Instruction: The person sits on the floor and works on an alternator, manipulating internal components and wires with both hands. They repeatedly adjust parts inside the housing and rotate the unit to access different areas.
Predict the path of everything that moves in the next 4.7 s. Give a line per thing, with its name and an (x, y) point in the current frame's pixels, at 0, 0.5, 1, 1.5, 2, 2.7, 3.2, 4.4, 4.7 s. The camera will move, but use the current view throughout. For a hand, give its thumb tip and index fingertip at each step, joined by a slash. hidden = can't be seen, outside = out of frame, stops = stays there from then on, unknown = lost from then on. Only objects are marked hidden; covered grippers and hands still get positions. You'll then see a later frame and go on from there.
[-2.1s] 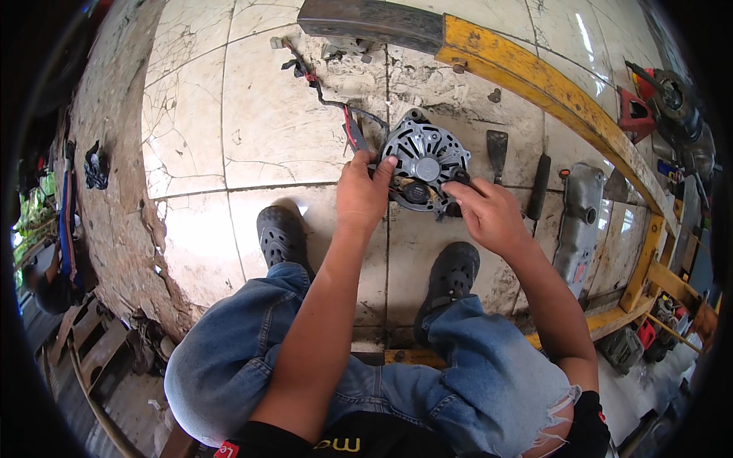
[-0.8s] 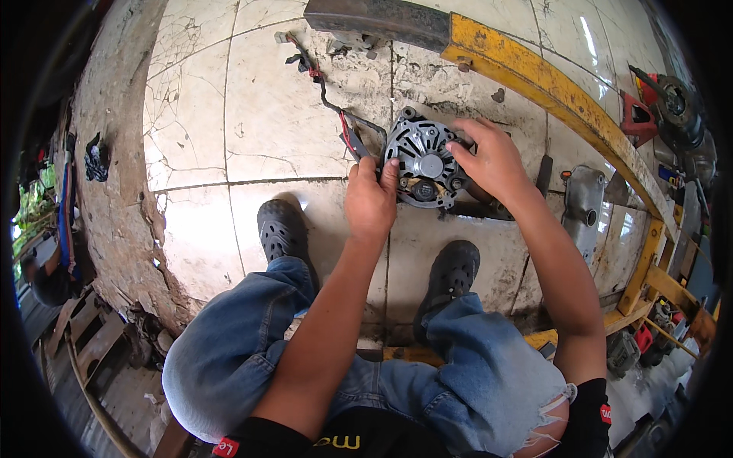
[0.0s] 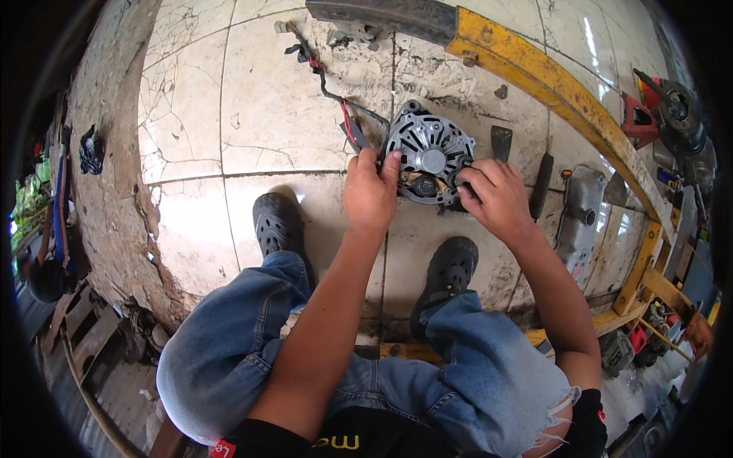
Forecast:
left hand: (396, 154)/(379, 160) (396, 154)/(378, 161) (396, 153)/(378, 162) (396, 153)/(377, 162) (397, 153)/(378, 160) (396, 151)/(379, 154) (396, 152)/(378, 157) (397, 164)/(380, 174) (397, 168)/(383, 178)
right hand: (464, 192)/(465, 178) (465, 192)/(463, 179) (464, 192)/(463, 179) (466, 193)/(461, 179) (466, 188)/(456, 168) (467, 190)/(457, 171) (467, 192)/(455, 174) (468, 179)/(469, 165) (462, 184)/(468, 160)

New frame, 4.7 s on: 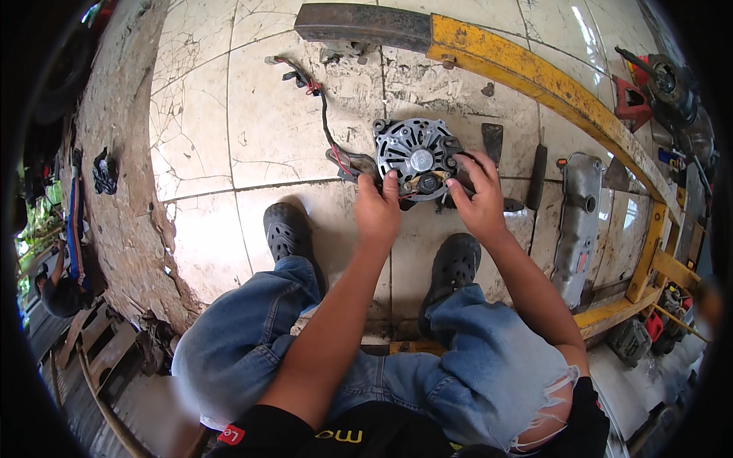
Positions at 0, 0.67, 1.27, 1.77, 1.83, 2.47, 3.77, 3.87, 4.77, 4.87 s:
left hand: (392, 173)/(380, 184) (396, 181)/(385, 193) (394, 182)/(385, 190) (395, 182)/(385, 189) (395, 182)/(385, 188) (420, 214)/(370, 140) unknown
right hand: (453, 182)/(456, 159) (452, 173)/(456, 155) (452, 175)/(452, 155) (452, 175)/(453, 156) (452, 176)/(453, 158) (450, 173)/(451, 148) (457, 167)/(455, 156) stops

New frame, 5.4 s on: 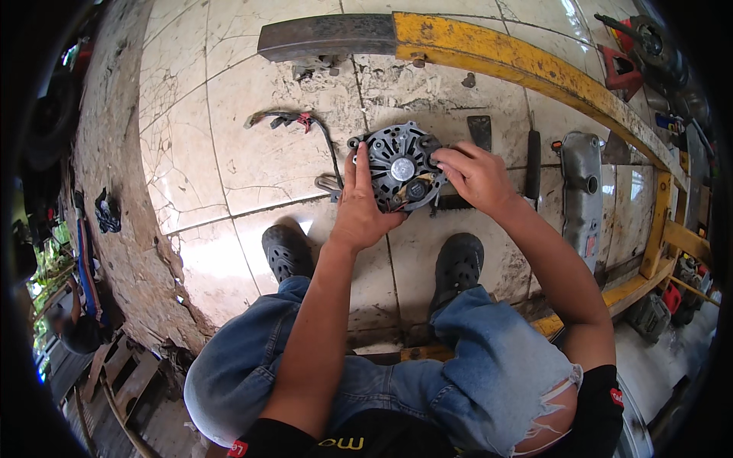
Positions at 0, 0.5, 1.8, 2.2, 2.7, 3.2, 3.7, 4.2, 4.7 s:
right hand: (445, 166)/(441, 156) (443, 169)/(437, 159) (447, 164)/(440, 154) (444, 166)/(440, 156) (453, 167)/(442, 161) (444, 169)/(440, 160) (444, 172)/(443, 160) (402, 138)/(397, 129) (448, 169)/(439, 157)

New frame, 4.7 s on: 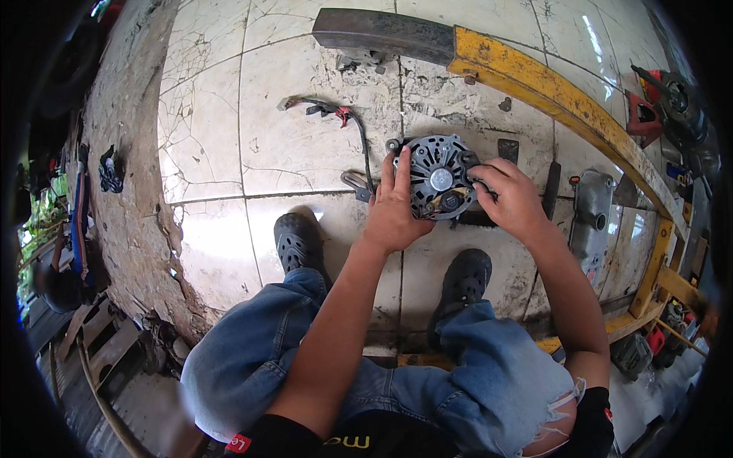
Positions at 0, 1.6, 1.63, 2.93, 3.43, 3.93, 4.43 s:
right hand: (480, 186)/(475, 173) (459, 188)/(474, 181) (459, 187)/(473, 180) (463, 186)/(473, 174) stops

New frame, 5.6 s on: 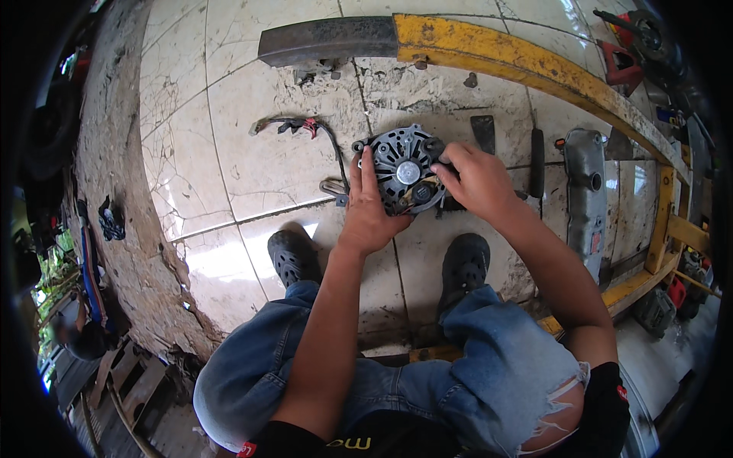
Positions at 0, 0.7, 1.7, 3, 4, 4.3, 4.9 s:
silver alternator with attached wiring: (407, 171) (405, 170) (406, 169) (407, 170) (411, 153) (416, 149) (410, 159)
right hand: (440, 171)/(447, 161) (444, 170)/(454, 162) (437, 166)/(451, 167) (437, 162)/(450, 158) (438, 137)/(460, 132) (454, 146)/(467, 147) (438, 189)/(432, 176)

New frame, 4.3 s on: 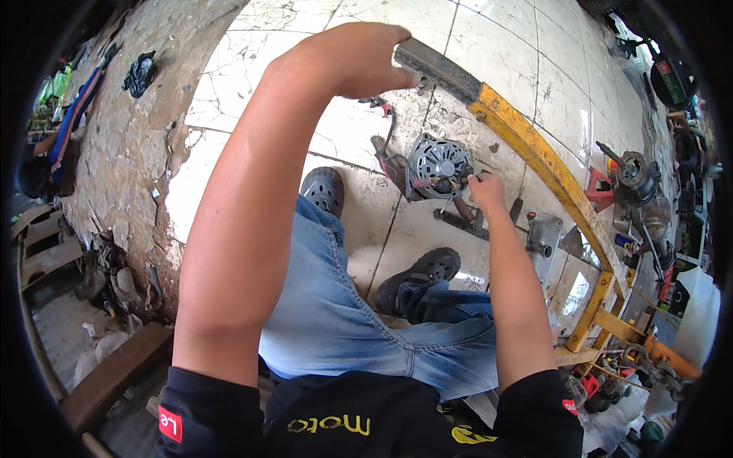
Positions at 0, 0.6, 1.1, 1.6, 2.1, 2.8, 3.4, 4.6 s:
left hand: (403, 81)/(393, 35) (392, 89)/(386, 48) (378, 116)/(375, 83) (413, 182)/(400, 174) (422, 185)/(421, 187) (407, 182)/(408, 184) (410, 173)/(403, 171) (409, 181)/(402, 179)
right hand: (467, 176)/(472, 183) (449, 195)/(449, 184) (434, 187)/(439, 183) (442, 190)/(442, 180) (445, 193)/(456, 192) (458, 192)/(468, 197) stops

